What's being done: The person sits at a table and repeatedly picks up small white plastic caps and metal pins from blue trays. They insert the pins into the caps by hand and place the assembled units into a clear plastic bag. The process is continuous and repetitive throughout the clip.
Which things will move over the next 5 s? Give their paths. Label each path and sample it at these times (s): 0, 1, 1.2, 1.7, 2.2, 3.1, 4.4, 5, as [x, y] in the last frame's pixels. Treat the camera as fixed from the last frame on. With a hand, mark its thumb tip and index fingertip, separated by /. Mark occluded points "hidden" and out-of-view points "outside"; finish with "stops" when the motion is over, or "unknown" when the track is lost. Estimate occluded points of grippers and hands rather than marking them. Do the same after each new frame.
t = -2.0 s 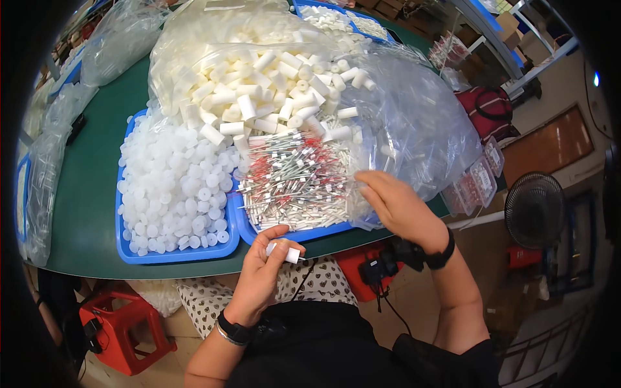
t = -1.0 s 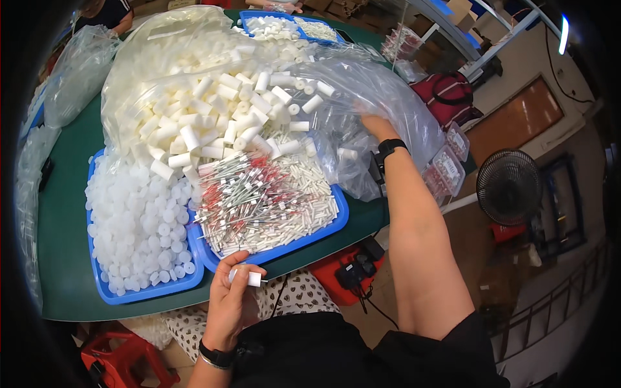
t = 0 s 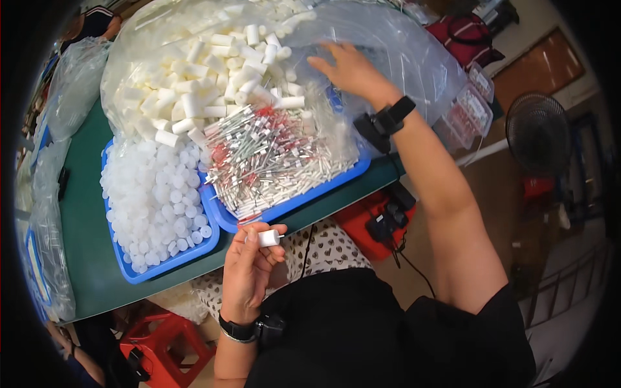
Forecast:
white cylinder with cap and pin: [265, 239] [234, 254] [238, 251] [265, 266] [260, 266] [244, 266] [245, 276] [246, 275]
clear plastic bag: [388, 68] [372, 75] stops
left hand: [249, 231]/[265, 226] [226, 248]/[235, 241] [232, 248]/[237, 239] [277, 267]/[264, 234] [235, 261]/[258, 228] [217, 265]/[238, 237] [222, 269]/[245, 246] [218, 269]/[238, 244]
right hand: [314, 62]/[326, 44] [271, 254]/[260, 232] [267, 255]/[256, 236] [272, 268]/[261, 259] [260, 270]/[251, 259] [246, 272]/[243, 260] [245, 276]/[249, 277] [247, 282]/[248, 275]

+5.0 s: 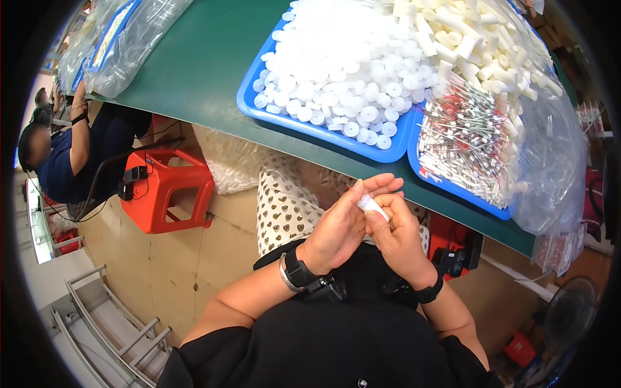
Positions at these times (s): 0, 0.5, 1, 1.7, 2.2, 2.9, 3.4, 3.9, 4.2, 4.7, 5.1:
white cylinder with cap and pin: [373, 208] [369, 212] [354, 191] hidden hidden hidden hidden hidden hidden hidden hidden
round translucent white cap: hidden hidden hidden hidden hidden [423, 176] [414, 169] [417, 176] [419, 176] [419, 179] [402, 168]
metal pin with red wires: hidden hidden hidden hidden hidden [466, 182] [460, 186] [456, 187] [434, 180] [424, 182] [415, 187]
left hand: [358, 181]/[392, 178] [359, 187]/[390, 193] [346, 190]/[353, 190] [386, 145]/[392, 129] [384, 134]/[388, 127] [409, 163]/[424, 165] [402, 160]/[415, 158] [410, 167]/[420, 165] [414, 171]/[424, 168] [411, 177]/[424, 175] [393, 161]/[406, 159]
right hand: [367, 214]/[368, 209] [358, 215]/[370, 202] [414, 198]/[424, 188] [439, 166]/[440, 163] [447, 146]/[450, 142] [465, 182]/[459, 173] [455, 190]/[454, 179] [449, 193]/[449, 182] [440, 191]/[443, 182] [433, 197]/[430, 182] [442, 170]/[441, 166]

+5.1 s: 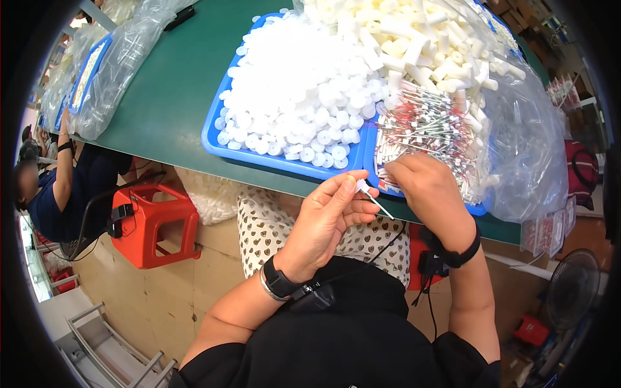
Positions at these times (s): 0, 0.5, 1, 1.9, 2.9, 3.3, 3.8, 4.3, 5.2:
round translucent white cap: [360, 184] [347, 171] [368, 182] [375, 189] [382, 193] [393, 210] [367, 208] [373, 198] [363, 205]
metal pin with red wires: [376, 201] [369, 180] [382, 190] [390, 206] [398, 212] [398, 220] [398, 229] [409, 212] [399, 203]
white cylindrical tube: hidden hidden [478, 123] [505, 138] [396, 203] [402, 216] [390, 216] [399, 205] [383, 203]
left hand: [349, 180]/[365, 175] [337, 169]/[350, 160] [363, 184]/[372, 167] [367, 186]/[381, 178] [375, 193]/[389, 189] [391, 218]/[404, 194] [383, 208]/[387, 202] [388, 190]/[400, 199] [384, 203]/[385, 194]
right hand: [403, 179]/[402, 176] [402, 187]/[402, 181] [396, 199]/[399, 194] [503, 145]/[507, 131] [393, 224]/[402, 215] [403, 220]/[401, 210] [481, 171]/[491, 168] [468, 202]/[450, 188] [399, 220]/[404, 199]

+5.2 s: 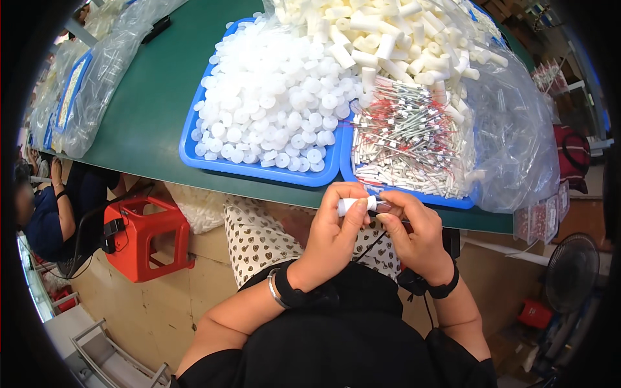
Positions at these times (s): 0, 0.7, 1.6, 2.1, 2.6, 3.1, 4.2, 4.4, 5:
round translucent white cap: [343, 207] [353, 210] [336, 209] [328, 208] hidden hidden hidden hidden hidden
white cylindrical tube: [361, 205] [368, 213] [344, 218] [335, 214] [322, 229] hidden hidden hidden hidden
round translucent white cap: hidden hidden hidden hidden hidden hidden [339, 161] [351, 177] [352, 180]
metal pin with red wires: hidden hidden hidden hidden hidden hidden [401, 147] [387, 182] [382, 190]
left hand: [364, 204]/[364, 194] [353, 196]/[376, 177] [327, 194]/[362, 187] [311, 202]/[347, 189] [307, 212]/[340, 210] [273, 209]/[275, 201] [331, 155]/[343, 149] [334, 170]/[353, 165] [333, 169]/[360, 176]
right hand: [382, 220]/[385, 198] [362, 220]/[365, 202] [342, 224]/[346, 207] [337, 217]/[330, 220] [317, 237]/[324, 226] [371, 194]/[380, 182] [408, 146]/[412, 139] [397, 178]/[403, 175] [391, 198]/[396, 194]

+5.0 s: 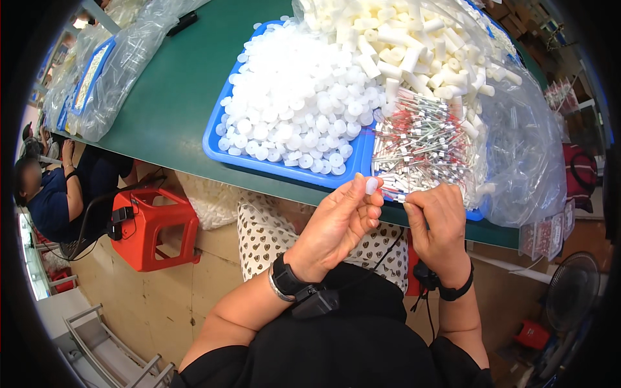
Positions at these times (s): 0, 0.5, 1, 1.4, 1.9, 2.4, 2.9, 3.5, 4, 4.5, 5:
round translucent white cap: [372, 185] [386, 199] [385, 201] [370, 191] [366, 184] [360, 179] [364, 174] [380, 184] [369, 180] [374, 189] [389, 207]
metal pin with red wires: [400, 196] [397, 201] [391, 204] [388, 206] [387, 199] [381, 189] [385, 183] [391, 190] [385, 194] [388, 208] [400, 230]
white cylindrical tube: hidden [470, 128] [470, 128] [470, 128] [470, 128] [470, 128] [470, 128] [470, 128] [472, 127] [494, 127] [408, 221]
left hand: [354, 173]/[379, 182] [378, 197]/[391, 197] [375, 196]/[388, 198] [357, 183]/[376, 191] [355, 181]/[371, 183] [348, 173]/[366, 177] [353, 170]/[369, 172] [374, 185]/[385, 176] [361, 177]/[375, 168] [363, 184]/[381, 178] [384, 206]/[398, 200]
right hand: [408, 204]/[413, 201] [403, 207]/[407, 202] [392, 212]/[394, 211] [430, 196]/[428, 189] [427, 186]/[428, 181] [417, 189]/[413, 184] [413, 195]/[414, 189] [402, 197]/[398, 196] [475, 134]/[474, 131] [484, 138]/[488, 132] [411, 217]/[398, 207]

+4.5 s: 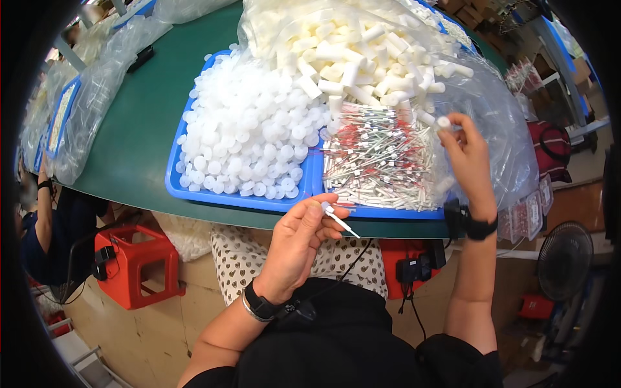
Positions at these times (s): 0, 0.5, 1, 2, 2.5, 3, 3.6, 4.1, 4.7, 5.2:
round translucent white cap: [326, 207] [342, 222] [348, 224] [327, 226] [316, 227] [331, 251] [321, 246] [313, 243] hidden hidden
metal pin with red wires: [343, 223] [356, 243] [364, 244] [358, 235] [355, 231] hidden hidden hidden hidden hidden
white cylindrical tube: [444, 124] [362, 233] [353, 240] [344, 243] [333, 229] [339, 250] [327, 249] [322, 246] [308, 254] [305, 258]
left hand: [313, 204]/[333, 195] [335, 223]/[351, 214] [339, 220]/[352, 215] [353, 246]/[355, 228] [335, 217]/[342, 219] [353, 257]/[367, 220] [322, 233]/[348, 212] [309, 226]/[338, 207] [292, 230]/[326, 217] [286, 233]/[319, 229]
right hand: [436, 137]/[441, 130] [368, 228]/[355, 220] [364, 233]/[361, 229] [445, 156]/[454, 149] [360, 243]/[362, 225] [346, 254]/[342, 240] [329, 253]/[331, 234] [321, 252]/[324, 238] [312, 253]/[309, 252] [314, 241]/[300, 260]

